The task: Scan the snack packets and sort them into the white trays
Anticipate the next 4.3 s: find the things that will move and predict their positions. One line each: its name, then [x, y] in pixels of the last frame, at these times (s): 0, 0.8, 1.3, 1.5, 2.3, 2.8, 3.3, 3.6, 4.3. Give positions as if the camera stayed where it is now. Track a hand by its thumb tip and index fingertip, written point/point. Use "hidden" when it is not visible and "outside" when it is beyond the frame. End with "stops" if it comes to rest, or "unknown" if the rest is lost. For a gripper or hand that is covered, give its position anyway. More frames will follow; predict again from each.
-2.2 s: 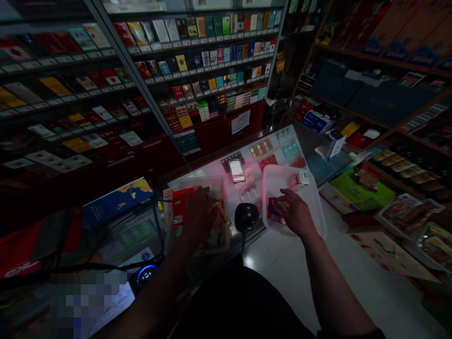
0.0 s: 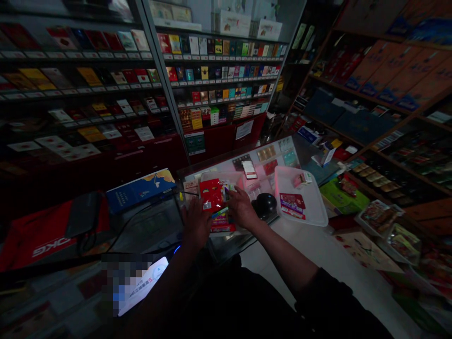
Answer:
thin blue-green candy stick: [219, 213] [243, 192] [258, 186] [258, 186] [252, 189] [256, 189] [270, 189] [280, 197] [282, 208]
left hand: [209, 219]/[211, 217] [243, 191]/[244, 191] [261, 182]/[261, 184] [265, 182]/[264, 184] [260, 183]/[259, 186] [263, 182]/[262, 185] [279, 184]/[277, 187] [289, 192]/[288, 193] [294, 201]/[295, 200]
right hand: [231, 211]/[225, 207] [264, 191]/[259, 189] [280, 187]/[276, 184] [281, 186]/[278, 184] [273, 188]/[271, 188] [279, 187]/[276, 186] [293, 189]/[290, 185] [304, 195]/[300, 191] [301, 202]/[298, 195]

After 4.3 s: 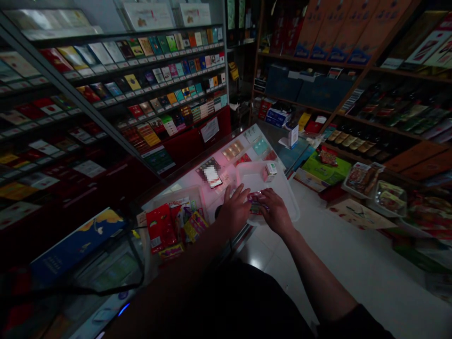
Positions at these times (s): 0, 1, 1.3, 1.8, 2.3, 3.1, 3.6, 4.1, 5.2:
yellow and purple candy box: [195, 226] [184, 235] [184, 236] [182, 243] [185, 246] [219, 227] [225, 202] [218, 198] [224, 195]
left hand: [249, 210]/[251, 209] [182, 224]/[191, 214] [184, 222]/[193, 211] [189, 226]/[195, 217] [187, 232]/[193, 227] [202, 238]/[202, 215] [224, 219]/[209, 192] [219, 213]/[206, 190] [224, 211]/[212, 188]
right hand: [261, 207]/[256, 199] [209, 244]/[211, 236] [206, 237]/[211, 236] [202, 241]/[207, 236] [205, 247]/[207, 239] [231, 242]/[231, 217] [232, 227]/[237, 196] [221, 224]/[229, 193] [226, 219]/[234, 191]

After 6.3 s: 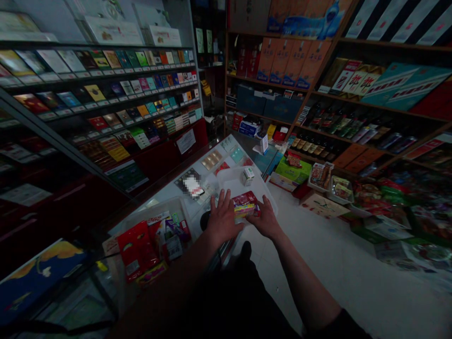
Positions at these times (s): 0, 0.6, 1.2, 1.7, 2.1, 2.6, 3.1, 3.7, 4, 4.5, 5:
red snack packet with colorful print: [137, 249] [137, 249] [137, 249] [136, 250] [138, 249] [145, 246] [157, 232] [183, 207] [196, 198] [206, 195] [208, 194]
left hand: [244, 224]/[236, 201] [209, 239]/[203, 218] [141, 259]/[124, 250] [127, 264]/[121, 260] unknown
right hand: [248, 216]/[253, 200] [233, 218]/[239, 199] [181, 243]/[180, 222] [145, 244]/[148, 239] [145, 240]/[148, 243] [155, 238]/[148, 241] [172, 226]/[167, 229] [196, 202]/[196, 204] [208, 193]/[208, 194] [216, 192]/[215, 192] [219, 191]/[218, 191]

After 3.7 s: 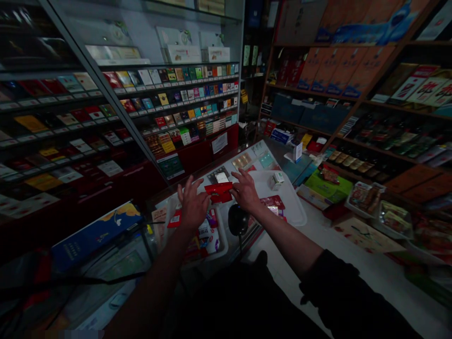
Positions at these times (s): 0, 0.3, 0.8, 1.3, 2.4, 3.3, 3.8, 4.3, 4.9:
red snack packet with colorful print: [220, 192] [230, 188] [238, 188] [239, 188] [261, 180] [260, 193] stops
red snack packet with white lettering: [176, 218] [176, 218] [176, 218] [176, 218] [176, 218] [176, 218] [176, 218] [183, 221] [187, 217]
left hand: [209, 196]/[209, 199] [221, 190]/[221, 192] [228, 190]/[229, 192] [231, 190]/[231, 193] [256, 177]/[257, 179] [227, 189]/[228, 188] [179, 216]/[180, 213] [173, 226]/[176, 217] [177, 219]/[182, 216]
right hand: [231, 190]/[230, 192] [241, 186]/[240, 186] [247, 186]/[246, 187] [249, 186]/[248, 186] [273, 176]/[272, 175] [249, 174]/[248, 169] [215, 192]/[214, 187] [199, 209]/[198, 208] [191, 204]/[191, 214]

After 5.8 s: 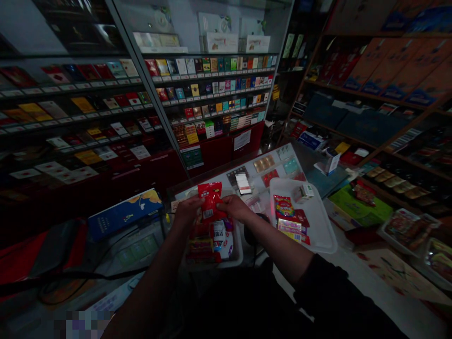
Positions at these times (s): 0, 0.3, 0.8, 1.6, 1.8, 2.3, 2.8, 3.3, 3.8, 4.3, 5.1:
red snack packet with white lettering: [210, 201] [219, 192] [240, 186] [257, 193] [259, 193] [275, 184] [287, 184] stops
small orange-red candy box: hidden hidden hidden hidden hidden hidden hidden hidden [212, 212] [208, 215] [202, 220]
left hand: [205, 199]/[207, 199] [214, 195]/[213, 196] [233, 188]/[233, 192] [252, 197]/[251, 200] [253, 197]/[253, 199] [270, 188]/[270, 190] [284, 183]/[284, 185] [280, 181]/[280, 180] [264, 189]/[264, 188] [222, 207]/[222, 206] [204, 232]/[197, 230]
right hand: [216, 206]/[221, 211] [228, 199]/[230, 203] [252, 192]/[250, 194] [270, 200]/[268, 199] [271, 199]/[269, 199] [288, 192]/[285, 191] [300, 188]/[298, 189] [302, 189]/[300, 185] [287, 187]/[286, 182] [246, 196]/[244, 190] [206, 242]/[209, 232]

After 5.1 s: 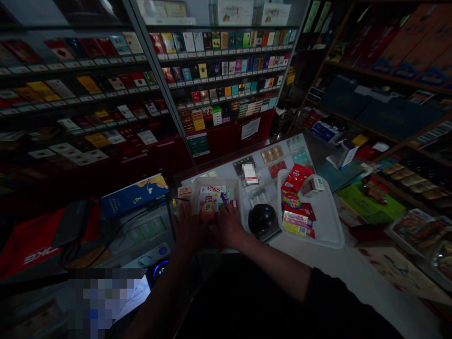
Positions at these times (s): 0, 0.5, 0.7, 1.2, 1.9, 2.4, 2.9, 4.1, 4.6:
small orange-red candy box: [208, 207] [212, 205] [218, 200] [238, 189] [268, 186] [271, 189] [269, 191] [297, 190] [328, 202]
left hand: [209, 218]/[203, 216] [209, 215]/[206, 209] [212, 211]/[212, 205] [237, 205]/[233, 190] [265, 204]/[260, 185] [264, 201]/[263, 188] [262, 201]/[262, 192] [291, 203]/[287, 189] [325, 209]/[316, 198]
right hand: [211, 228]/[214, 219] [213, 232]/[214, 210] [218, 230]/[221, 204] [235, 224]/[245, 191] [259, 220]/[273, 189] [261, 222]/[274, 193] [261, 223]/[272, 195] [283, 220]/[297, 197] unknown

